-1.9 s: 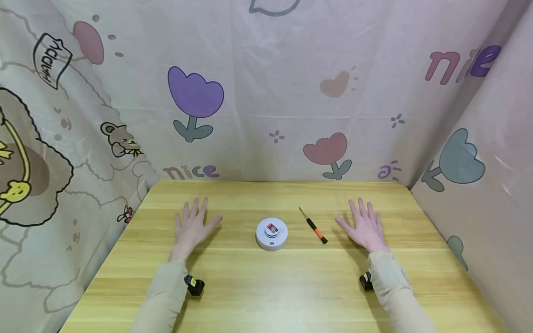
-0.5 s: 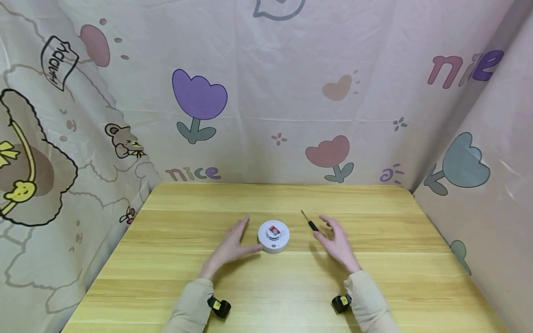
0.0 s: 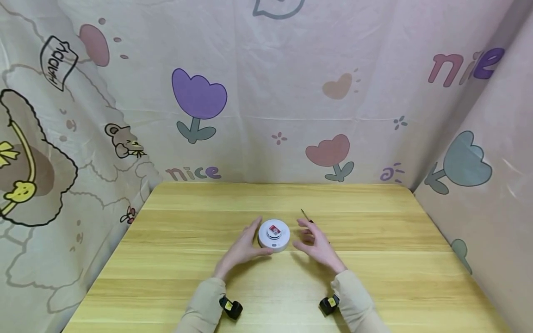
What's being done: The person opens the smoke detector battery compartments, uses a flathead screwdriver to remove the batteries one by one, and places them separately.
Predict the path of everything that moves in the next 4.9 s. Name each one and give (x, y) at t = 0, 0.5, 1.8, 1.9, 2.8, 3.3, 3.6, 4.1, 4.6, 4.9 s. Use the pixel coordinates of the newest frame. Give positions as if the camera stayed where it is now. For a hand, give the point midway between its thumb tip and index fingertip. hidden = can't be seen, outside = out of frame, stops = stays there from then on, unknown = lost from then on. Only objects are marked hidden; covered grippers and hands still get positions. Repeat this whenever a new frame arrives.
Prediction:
right hand: (291, 234) (282, 237) (277, 241) (277, 242) (279, 244) (280, 243) (282, 243) (285, 241) stops

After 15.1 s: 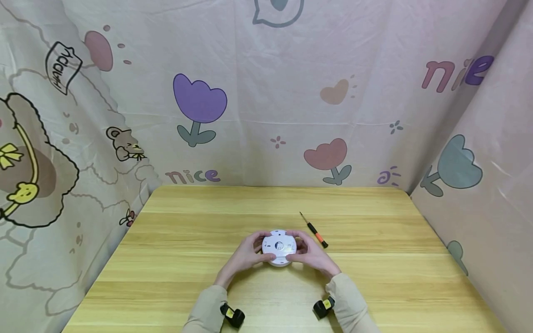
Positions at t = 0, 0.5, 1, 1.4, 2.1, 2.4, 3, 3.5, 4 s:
white oblong mounting plate: (280, 246) (279, 246) (279, 246) (280, 246) (289, 242) (296, 239) (312, 233) (328, 230) (339, 227)
right hand: (281, 249) (281, 249) (280, 250) (281, 250) (290, 247) (298, 245) (314, 240) (330, 236) (341, 234)

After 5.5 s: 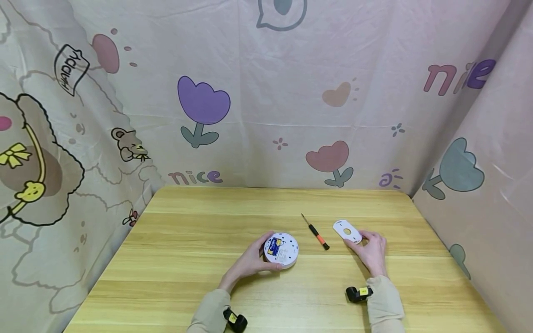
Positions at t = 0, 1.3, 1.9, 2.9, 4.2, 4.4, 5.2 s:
right hand: (351, 239) (348, 233) (329, 234) (316, 236) (311, 235) stops

